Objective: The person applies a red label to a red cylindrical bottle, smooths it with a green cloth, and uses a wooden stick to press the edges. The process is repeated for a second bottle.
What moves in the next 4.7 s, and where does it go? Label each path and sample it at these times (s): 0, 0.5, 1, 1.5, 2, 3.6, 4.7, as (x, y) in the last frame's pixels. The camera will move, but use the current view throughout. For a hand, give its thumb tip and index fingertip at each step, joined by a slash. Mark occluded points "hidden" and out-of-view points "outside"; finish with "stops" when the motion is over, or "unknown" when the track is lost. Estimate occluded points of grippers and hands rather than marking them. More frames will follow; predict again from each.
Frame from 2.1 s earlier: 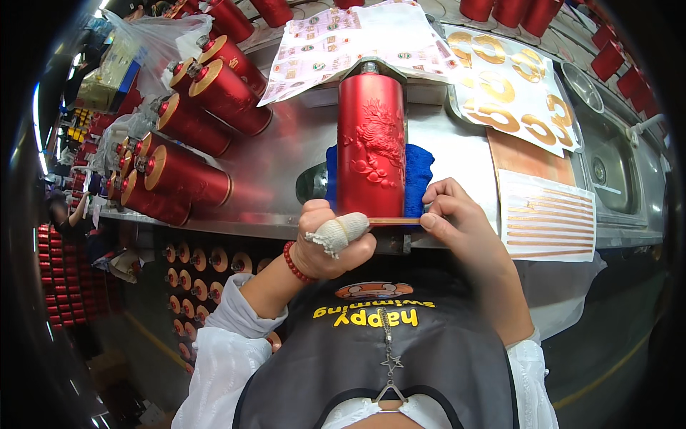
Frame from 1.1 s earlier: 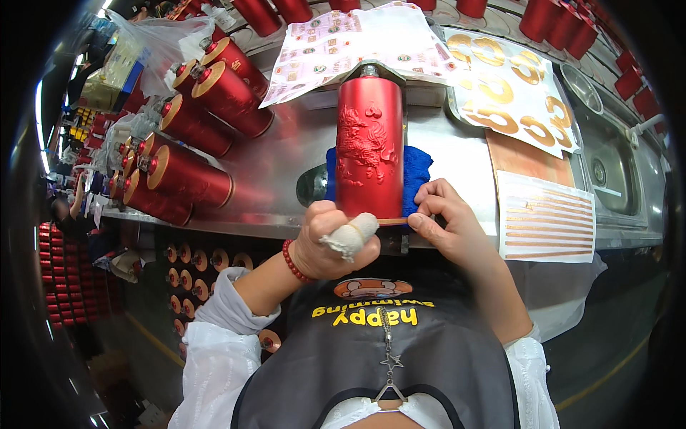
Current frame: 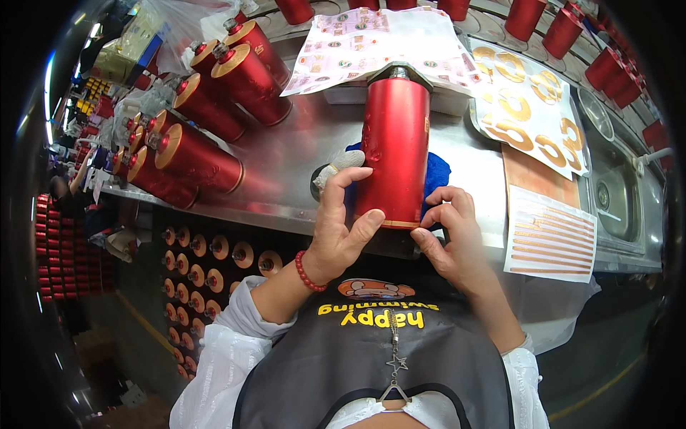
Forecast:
red embossed bottle with gold shoulder: (393, 150) (395, 151) (396, 151) (394, 151) (397, 149) (236, 130) (232, 130)
thin gold label strip: (397, 225) (398, 225) (400, 225) (397, 226) (392, 225) (258, 153) hidden
left hand: (381, 213)/(366, 169) (384, 210)/(367, 168) (385, 216)/(367, 168) (368, 243)/(381, 237) (351, 236)/(359, 220) (216, 100)/(204, 103) (297, 150)/(275, 116)
right hand: (414, 234)/(429, 225) (415, 234)/(429, 225) (414, 235)/(429, 225) (413, 234)/(428, 225) (414, 236)/(430, 228) (447, 11)/(445, 0) unknown

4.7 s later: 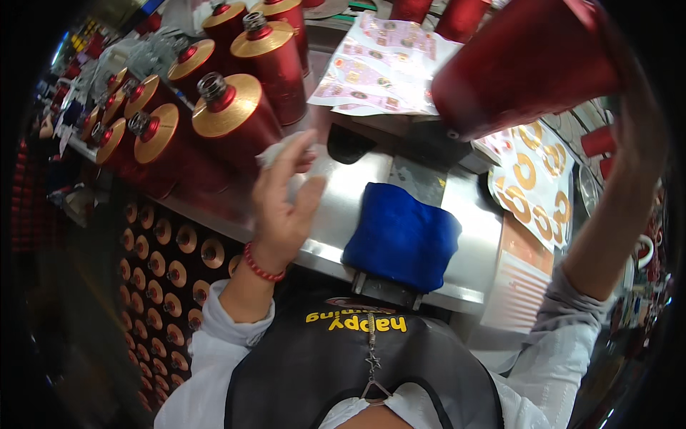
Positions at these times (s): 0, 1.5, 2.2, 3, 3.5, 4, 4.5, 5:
red cylindrical bottle: hidden (296, 209) (327, 224) (333, 202) (321, 216) (331, 195) (341, 188) (337, 198)
gold ring-shaped label: hidden (566, 219) (563, 164) (426, 275) (255, 316) (296, 211) (287, 210) (269, 242)
left hand: (327, 183)/(307, 130) (264, 248)/(219, 157) (315, 274)/(299, 167) (333, 232)/(326, 145) (303, 258)/(303, 186) (257, 213)/(311, 140) (313, 194)/(325, 131) (309, 171)/(336, 144)

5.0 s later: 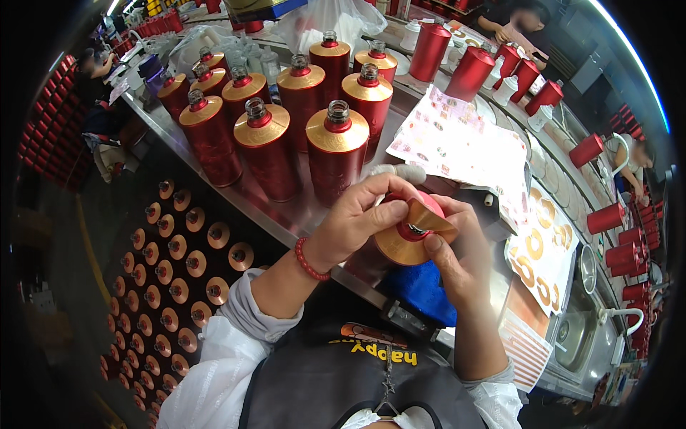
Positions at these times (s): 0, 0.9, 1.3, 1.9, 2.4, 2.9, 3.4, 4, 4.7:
red cylindrical bottle: (409, 230) (406, 218) (403, 215) (407, 215) (407, 216) (406, 218) (410, 219) (410, 221) (402, 213)
gold ring-shaped label: (415, 230) (415, 213) (413, 209) (414, 209) (414, 211) (413, 213) (413, 214) (414, 215) (408, 208)
left hand: (401, 203)/(417, 191) (387, 222)/(391, 181) (381, 208)/(391, 177) (393, 220)/(392, 177) (394, 220)/(395, 178) (389, 215)/(394, 179) (394, 219)/(399, 179) (399, 223)/(402, 181) (401, 250)/(414, 244)
right hand: (425, 237)/(438, 233) (440, 213)/(435, 219) (433, 215)/(432, 216) (431, 215)/(437, 217) (431, 218)/(436, 205) (432, 219)/(432, 195) (429, 222)/(432, 194) (430, 224)/(429, 195) (418, 230)/(432, 212)

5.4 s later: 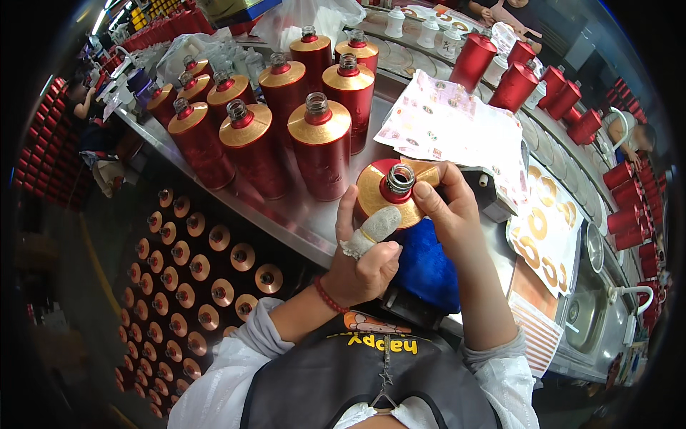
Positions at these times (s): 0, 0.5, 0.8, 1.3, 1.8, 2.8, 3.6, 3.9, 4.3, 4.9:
red cylindrical bottle: (392, 201) (397, 197) (399, 201) (399, 202) (398, 202) (394, 205) (389, 212) (375, 210) stops
gold ring-shaped label: (397, 194) (402, 187) (404, 194) (403, 195) (405, 195) (399, 198) (392, 204) (378, 200) stops
left hand: (393, 239)/(394, 237) (394, 235)/(401, 230) (396, 235)/(390, 235) (398, 249)/(390, 219) (393, 228)/(373, 192) (400, 244)/(383, 224) (379, 223)/(350, 179) (356, 212)/(360, 174) (381, 221)/(363, 171) (385, 230)/(354, 184)
right hand: (416, 186)/(411, 174) (415, 200)/(421, 179) (423, 193)/(423, 176) (420, 201)/(422, 180) (420, 207)/(425, 185) (421, 196)/(423, 188) (422, 191)/(410, 177) (413, 209)/(414, 175) (399, 212)/(405, 173) (408, 207)/(405, 175)

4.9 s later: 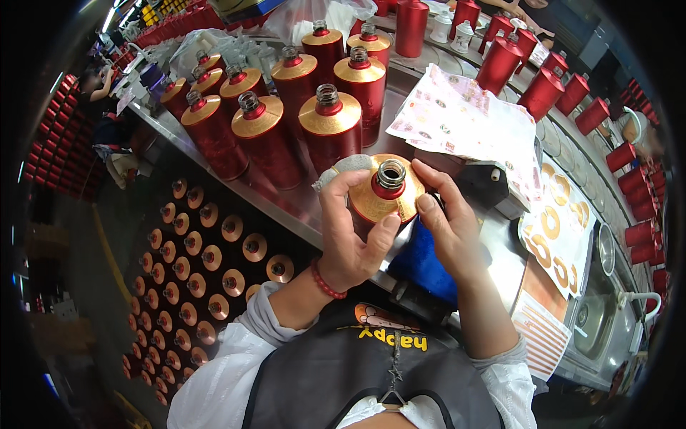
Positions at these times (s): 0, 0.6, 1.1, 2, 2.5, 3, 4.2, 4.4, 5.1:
red cylindrical bottle: (386, 197) (386, 197) (387, 197) (387, 193) (386, 199) (398, 206) stops
gold ring-shaped label: (387, 189) (387, 190) (389, 190) (391, 187) (390, 194) (402, 202) (401, 203) (405, 201) (407, 204)
dark green scraper: hidden hidden hidden (410, 209) (456, 186) (431, 167) (426, 167) (436, 157) (416, 157)
left hand: (395, 221)/(364, 174) (394, 235)/(392, 221) (385, 227)/(372, 205) (405, 233)/(364, 154) (393, 243)/(373, 157) (401, 240)/(392, 161) (386, 228)/(390, 162) (407, 235)/(394, 163) (399, 231)/(408, 168)
right hand: (419, 199)/(416, 167) (422, 198)/(416, 166) (421, 199)/(417, 166) (416, 246)/(402, 236) (449, 170)/(454, 160) (432, 152)/(440, 139) (415, 159)/(420, 146) (427, 149)/(431, 138) (407, 145)/(408, 131)

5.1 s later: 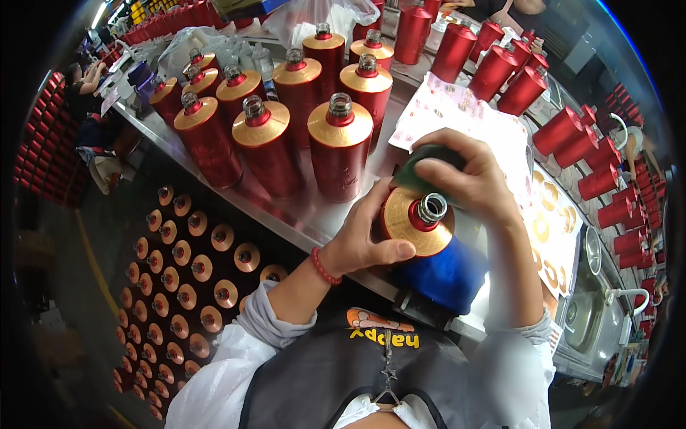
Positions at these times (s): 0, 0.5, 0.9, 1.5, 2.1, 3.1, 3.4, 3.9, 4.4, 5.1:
gold ring-shaped label: (419, 219) (420, 219) (420, 219) (422, 218) (416, 218) (407, 206) (414, 205) (417, 215) (422, 224) (419, 221)
dark green scraper: (427, 172) (420, 167) (396, 160) (396, 173) (432, 174) (434, 257) (395, 242) (472, 216) (427, 161) hidden
left hand: (416, 247)/(417, 182) (417, 245)/(411, 184) (415, 247)/(417, 181) (414, 248)/(415, 181) (403, 243)/(413, 181) (424, 248)/(374, 186) (428, 244)/(377, 188) (427, 255)/(386, 190) (426, 269)/(393, 193) (403, 260)/(406, 216)
right hand: (419, 160)/(419, 145) (417, 157)/(414, 143) (392, 156)/(387, 142) (388, 167)/(381, 151) (432, 157)/(432, 150) (432, 271)/(430, 261) (399, 284)/(395, 270) (467, 208)/(472, 201) (419, 159)/(421, 150) (420, 274)/(434, 180)

